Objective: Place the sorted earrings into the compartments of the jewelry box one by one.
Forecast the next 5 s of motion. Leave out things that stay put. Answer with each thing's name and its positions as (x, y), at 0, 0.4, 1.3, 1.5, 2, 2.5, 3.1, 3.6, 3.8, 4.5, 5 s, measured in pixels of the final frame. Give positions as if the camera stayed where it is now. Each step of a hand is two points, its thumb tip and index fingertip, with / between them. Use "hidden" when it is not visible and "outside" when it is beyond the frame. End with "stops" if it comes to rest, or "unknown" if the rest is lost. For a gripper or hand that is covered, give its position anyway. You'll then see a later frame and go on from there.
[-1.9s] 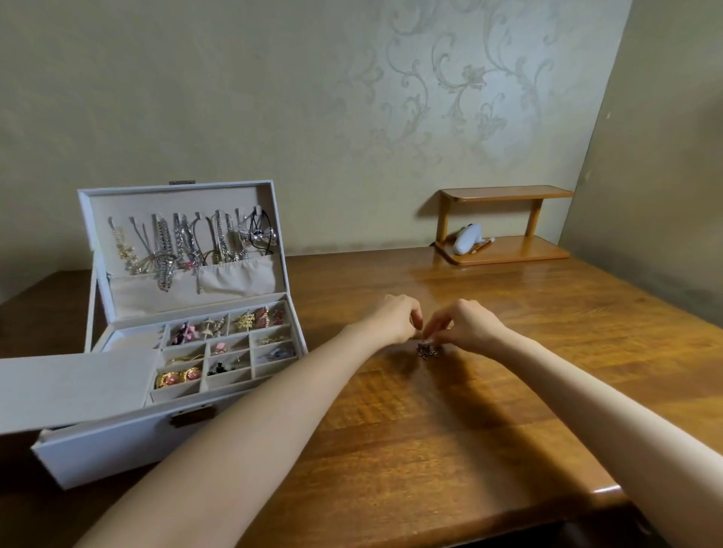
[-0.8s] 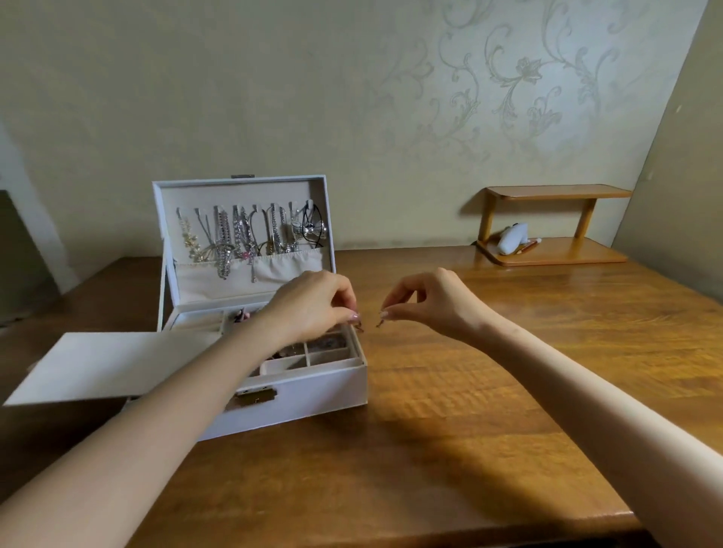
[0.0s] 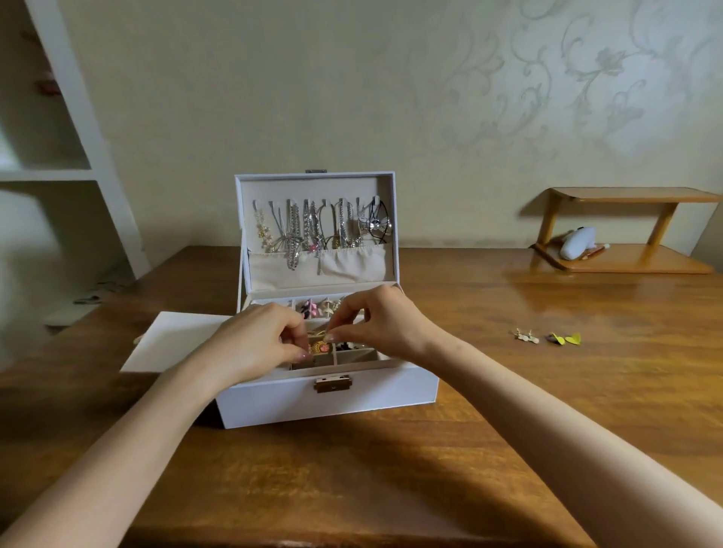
small pale gold earring: (521, 336) (521, 336) (521, 336) (521, 336) (521, 336) (500, 313) (391, 327) (354, 344) (352, 347) (344, 360) (344, 360)
small pale gold earring: (532, 339) (532, 339) (532, 339) (532, 339) (537, 340) (524, 318) (436, 325) (377, 337) (360, 359) stops
left hand: (313, 352)/(310, 352) (303, 354)/(306, 356) (493, 320)/(483, 319) (521, 323)/(513, 317) (511, 322)/(517, 321) (499, 306)/(503, 300) (401, 320)/(403, 318) (361, 332)/(364, 337) (345, 326)/(348, 329) (365, 309)/(366, 316) (550, 337)/(537, 319)
right hand: (327, 336)/(326, 332) (318, 341)/(318, 334) (526, 318)/(521, 318) (540, 324)/(530, 326) (538, 326)/(535, 330) (520, 310)/(525, 315) (433, 314)/(438, 320) (377, 329)/(378, 332) (367, 329)/(369, 331) (370, 330)/(377, 327) (552, 311)/(543, 308)

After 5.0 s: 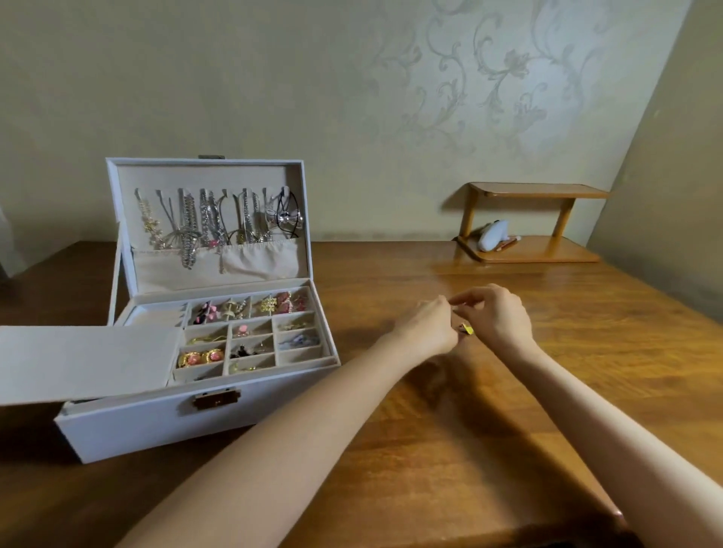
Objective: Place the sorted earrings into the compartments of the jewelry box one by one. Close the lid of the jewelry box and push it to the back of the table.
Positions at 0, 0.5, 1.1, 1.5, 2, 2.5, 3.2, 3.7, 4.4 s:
yellow earring: (463, 330) (466, 331) (384, 335) (304, 339) hidden hidden (292, 359) stops
yellow earring: (468, 330) (482, 324) (453, 316) (360, 317) (303, 345) (301, 356) (308, 356) stops
left hand: (455, 329)/(446, 311) (452, 323)/(461, 317) (426, 301)/(418, 305) (311, 339)/(306, 337) (287, 344)/(290, 344) (279, 334)/(275, 332) (294, 344)/(281, 332) (43, 400)/outside (171, 422)/(172, 355)
right hand: (459, 303)/(452, 300) (483, 321)/(479, 315) (452, 314)/(447, 312) (362, 315)/(363, 310) (306, 337)/(307, 333) (301, 351)/(298, 338) (300, 344)/(309, 331) (338, 318)/(333, 313) (347, 303)/(332, 302)

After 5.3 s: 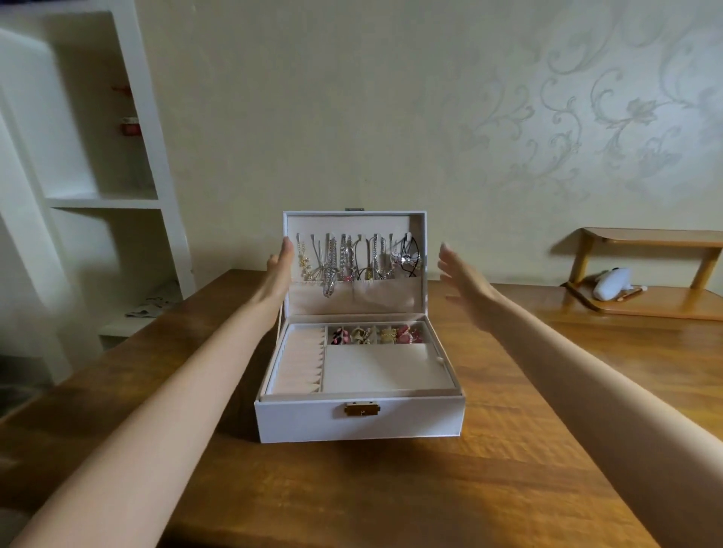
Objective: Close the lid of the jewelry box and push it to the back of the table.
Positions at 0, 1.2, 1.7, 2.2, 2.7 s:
white jewelry box: (357, 337) (360, 370) (412, 335) (473, 288) (472, 282)
left hand: (293, 231)/(282, 248) (293, 354)/(274, 341) (363, 323)/(347, 309) (439, 275)/(428, 271) (436, 269)/(414, 266)
right hand: (441, 246)/(436, 253) (431, 349)/(439, 341) (480, 329)/(471, 326) (527, 281)/(521, 280) (524, 273)/(527, 273)

